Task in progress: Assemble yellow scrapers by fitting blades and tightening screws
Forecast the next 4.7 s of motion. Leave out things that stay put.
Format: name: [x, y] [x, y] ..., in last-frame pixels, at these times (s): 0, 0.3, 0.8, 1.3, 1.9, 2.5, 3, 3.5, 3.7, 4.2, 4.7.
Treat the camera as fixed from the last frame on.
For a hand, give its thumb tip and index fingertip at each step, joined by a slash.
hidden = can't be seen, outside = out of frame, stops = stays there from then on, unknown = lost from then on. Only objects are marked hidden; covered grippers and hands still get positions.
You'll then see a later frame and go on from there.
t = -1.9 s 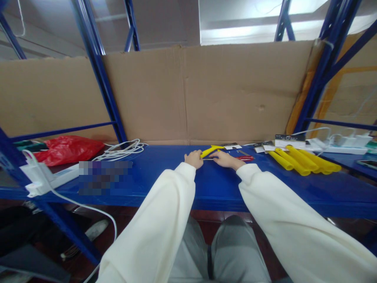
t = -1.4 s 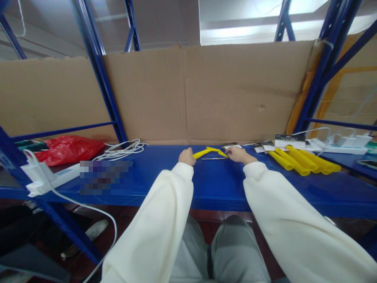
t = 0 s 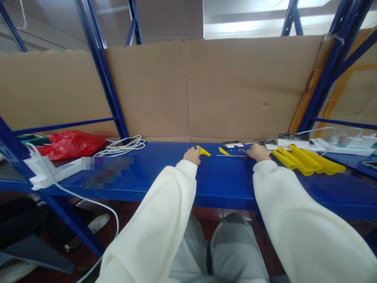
yellow scraper handle: [200, 152] [203, 151] [205, 153] [206, 153] [210, 152] [210, 152] [209, 154] [211, 152] [208, 153] [209, 157] [207, 156]
metal scraper blade: [244, 152] [244, 151] [244, 151] [236, 142] [217, 150] [217, 149] [216, 152] [220, 151] [214, 150] [215, 156] [214, 155]
left hand: [197, 158]/[199, 151] [198, 158]/[201, 150] [200, 158]/[205, 151] [202, 157]/[207, 150] [208, 155]/[211, 148] [206, 155]/[215, 149] [206, 156]/[215, 152] [209, 156]/[218, 151] [206, 155]/[213, 149] [207, 159]/[214, 156] [206, 157]/[212, 155]
right hand: [243, 149]/[249, 150] [239, 148]/[248, 149] [240, 150]/[247, 150] [237, 143]/[236, 144] [217, 149]/[220, 153] [216, 149]/[218, 154] [216, 149]/[218, 153] [219, 144]/[220, 150] [226, 148]/[226, 151] [222, 153]/[226, 152] unknown

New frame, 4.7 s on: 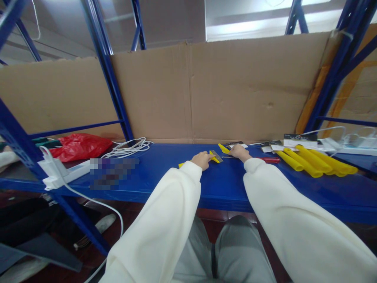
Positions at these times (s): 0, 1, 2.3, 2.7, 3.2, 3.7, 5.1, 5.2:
yellow blade clamp plate: [228, 147] [234, 138] [227, 146] [226, 143] [216, 152] [215, 155] [219, 156] [219, 156]
left hand: [209, 159]/[215, 156] [209, 159]/[215, 156] [209, 159]/[215, 156] [209, 159]/[215, 154] [208, 160]/[211, 147] [209, 160]/[214, 152] [213, 159]/[218, 154] [213, 159]/[218, 154]

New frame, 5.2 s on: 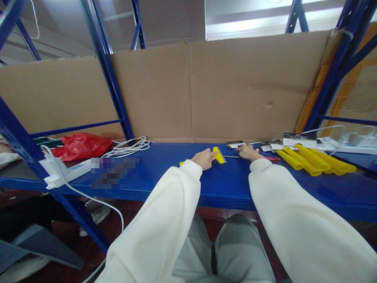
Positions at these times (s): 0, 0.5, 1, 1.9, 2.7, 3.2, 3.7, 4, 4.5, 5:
right hand: [239, 152]/[233, 149] [237, 152]/[232, 151] [231, 150]/[231, 151] [220, 153]/[218, 154] [215, 148]/[214, 149] [211, 151]/[212, 156] [247, 141]/[248, 133] [247, 154]/[240, 150] stops

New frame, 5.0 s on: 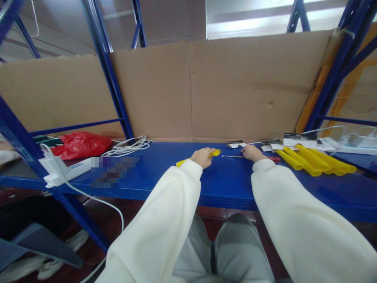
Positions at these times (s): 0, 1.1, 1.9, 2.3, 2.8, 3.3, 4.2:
yellow scraper handle: [211, 154] [200, 159] [203, 163] [203, 164] [203, 164] [199, 165] [198, 164]
yellow blade clamp plate: [216, 153] [198, 140] [207, 148] [207, 148] [207, 148] [201, 151] [201, 151]
left hand: [211, 156]/[217, 151] [204, 143]/[202, 143] [212, 152]/[212, 152] [213, 154]/[213, 152] [214, 153]/[213, 151] [208, 154]/[207, 154] [207, 155]/[207, 155]
right hand: [244, 154]/[240, 152] [239, 152]/[236, 153] [213, 149]/[216, 150] [212, 150]/[213, 147] [212, 150]/[212, 148] [249, 152]/[248, 154] [245, 154]/[247, 152]

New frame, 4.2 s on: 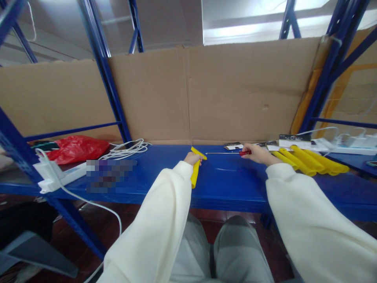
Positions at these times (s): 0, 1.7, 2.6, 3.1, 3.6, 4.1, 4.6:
red-handled screwdriver: [242, 153] [240, 154] [237, 157] [237, 159] [237, 161] [236, 160] [235, 155]
left hand: [204, 157]/[204, 157] [204, 149]/[202, 150] [200, 159]/[202, 160] [199, 159]/[200, 161] stops
right hand: [242, 156]/[244, 154] [241, 156]/[242, 154] [238, 160]/[239, 159] [235, 161]/[237, 163] [232, 162]/[242, 166] [236, 163]/[238, 159] [235, 155]/[235, 155]

